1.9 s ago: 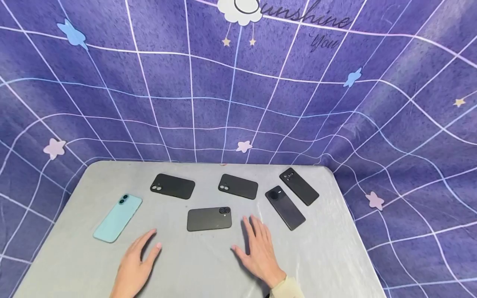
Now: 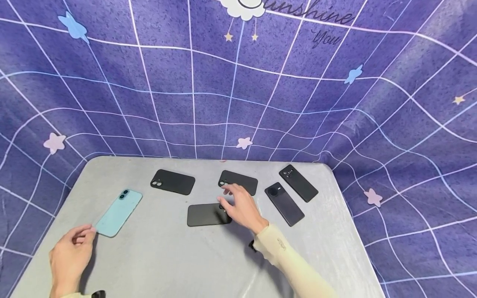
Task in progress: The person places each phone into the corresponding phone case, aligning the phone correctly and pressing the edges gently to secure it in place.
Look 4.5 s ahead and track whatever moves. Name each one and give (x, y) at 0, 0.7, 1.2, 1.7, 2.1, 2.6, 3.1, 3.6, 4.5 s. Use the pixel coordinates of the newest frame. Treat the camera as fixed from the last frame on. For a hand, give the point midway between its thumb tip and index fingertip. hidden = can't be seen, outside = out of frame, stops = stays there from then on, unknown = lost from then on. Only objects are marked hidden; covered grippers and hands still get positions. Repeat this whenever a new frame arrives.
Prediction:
left hand: (86, 227) (94, 214) (100, 213) (104, 213) (105, 214) (107, 215) (106, 216) (106, 217) (104, 213)
right hand: (214, 193) (187, 180) (175, 178) (173, 180) (174, 181) (174, 183) (174, 182) (174, 182) (176, 178)

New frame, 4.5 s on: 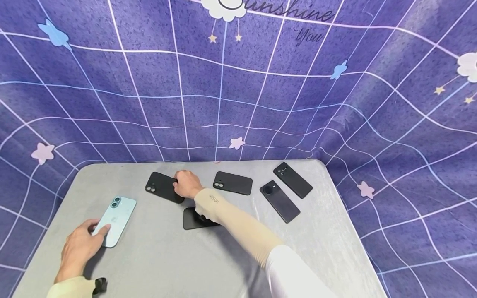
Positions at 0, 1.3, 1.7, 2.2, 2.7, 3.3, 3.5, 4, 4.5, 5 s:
light teal smartphone: (116, 222) (117, 224) (116, 226) (117, 229) (118, 230) (124, 229) stops
black phone case: (165, 187) (164, 192) (159, 201) (156, 216) (148, 223) (144, 225) (143, 225) (143, 223) (141, 222) (138, 223)
left hand: (97, 221) (96, 223) (97, 227) (96, 229) (101, 232) (109, 232) (113, 229) stops
right hand: (170, 182) (165, 187) (162, 197) (159, 212) (153, 221) (149, 223) (148, 222) (147, 222) (145, 222) (144, 224)

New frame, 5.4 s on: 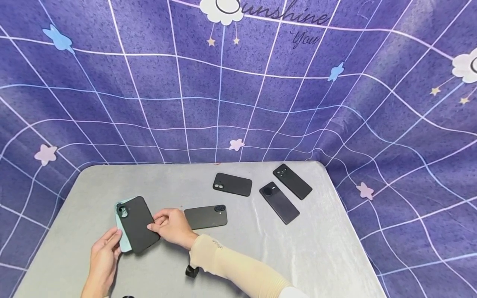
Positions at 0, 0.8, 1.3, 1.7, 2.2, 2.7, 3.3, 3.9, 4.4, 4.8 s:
light teal smartphone: (128, 228) (131, 226) (133, 225) (135, 225) (136, 225) (137, 225) (137, 224) (138, 224) (140, 230) (137, 236)
black phone case: (138, 224) (139, 224) (138, 225) (138, 225) (138, 225) (138, 226) (138, 225) (139, 225) (141, 231) (138, 237)
left hand: (116, 228) (119, 227) (121, 226) (124, 226) (127, 224) (127, 225) (129, 224) (129, 224) (121, 219) (120, 214)
right hand: (145, 224) (146, 225) (145, 226) (145, 227) (144, 226) (144, 227) (141, 229) (139, 233) (143, 238) (142, 242)

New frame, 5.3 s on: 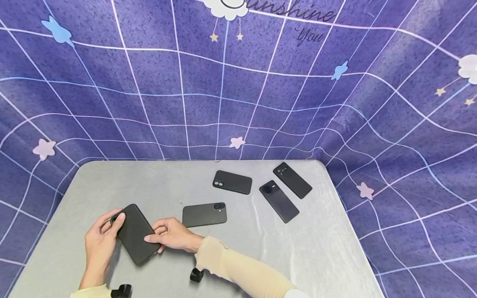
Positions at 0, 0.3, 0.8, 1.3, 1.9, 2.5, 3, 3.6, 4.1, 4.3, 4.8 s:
light teal smartphone: (136, 233) (136, 233) (136, 232) (135, 226) (135, 223) (138, 224) (137, 232) stops
black phone case: (136, 234) (136, 233) (136, 232) (135, 225) (135, 222) (138, 224) (137, 232) stops
left hand: (117, 211) (117, 212) (113, 218) (108, 224) stops
right hand: (141, 239) (141, 238) (143, 232) (146, 218) (144, 217) (146, 219) (146, 224) stops

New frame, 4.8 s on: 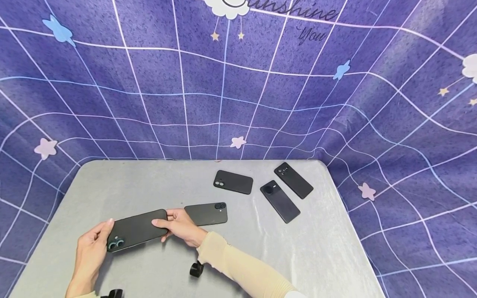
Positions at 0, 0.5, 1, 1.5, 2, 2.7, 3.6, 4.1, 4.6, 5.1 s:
right hand: (147, 223) (147, 223) (148, 220) (149, 218) (150, 216) (151, 216) (153, 211) stops

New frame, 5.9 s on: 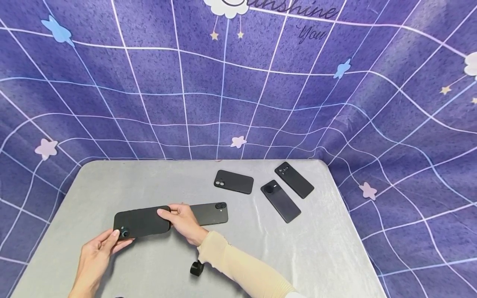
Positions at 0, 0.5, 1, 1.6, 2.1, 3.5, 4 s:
left hand: (114, 229) (117, 228) (115, 230) (111, 230) (109, 229) (106, 233) (106, 233)
right hand: (152, 213) (152, 213) (152, 212) (148, 215) (147, 224) stops

